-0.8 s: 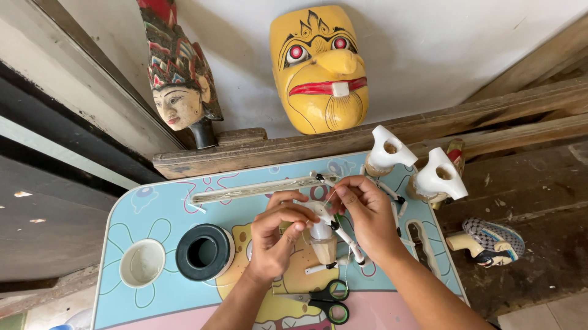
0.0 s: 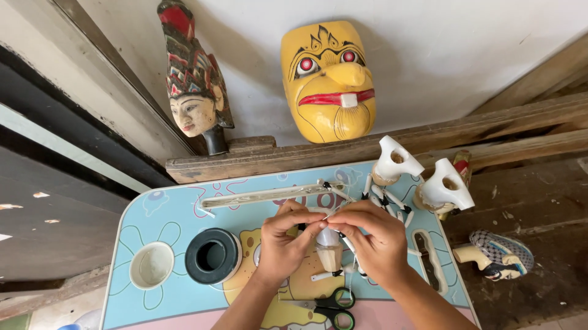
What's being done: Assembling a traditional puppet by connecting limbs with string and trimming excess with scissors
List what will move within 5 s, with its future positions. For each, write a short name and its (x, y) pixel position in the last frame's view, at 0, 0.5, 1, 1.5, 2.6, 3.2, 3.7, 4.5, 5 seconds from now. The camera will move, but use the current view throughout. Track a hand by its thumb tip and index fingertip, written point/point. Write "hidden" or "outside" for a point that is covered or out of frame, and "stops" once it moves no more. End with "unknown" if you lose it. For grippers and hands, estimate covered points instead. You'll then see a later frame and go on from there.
thin white string: (329, 215) (329, 221) (324, 221) (321, 221) (315, 226) (318, 219) (319, 221) (321, 221) (332, 217)
left hand: (325, 224)/(324, 215) (325, 225)/(326, 220) (322, 222)/(322, 221) (320, 224)/(313, 230) (315, 223)/(310, 229) (318, 222)/(311, 229) (319, 222)/(314, 231) (320, 226)/(315, 233) (319, 227)/(311, 236)
right hand: (332, 223)/(331, 218) (329, 226)/(328, 210) (332, 221)/(330, 218) (328, 230)/(328, 225) (332, 222)/(321, 213) (326, 221)/(317, 216) (326, 220)/(319, 218) (329, 221)/(323, 218) (346, 202)/(341, 207)

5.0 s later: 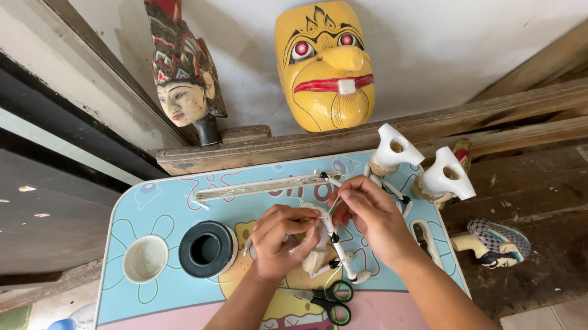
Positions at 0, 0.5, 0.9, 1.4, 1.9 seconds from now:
white puppet torso with jointed arms: (318, 238) (319, 233) (320, 231) (320, 228) (321, 218)
thin white string: (331, 209) (331, 209) (327, 211) (317, 213) (302, 223)
left hand: (318, 220)/(309, 229) (313, 221)/(306, 231) (308, 221)/(302, 232) (309, 217)/(306, 217) (304, 230)/(295, 218)
right hand: (345, 194)/(340, 199) (346, 192)/(344, 196) (344, 194)/(348, 197) (347, 212)/(333, 198) (330, 225)/(320, 196)

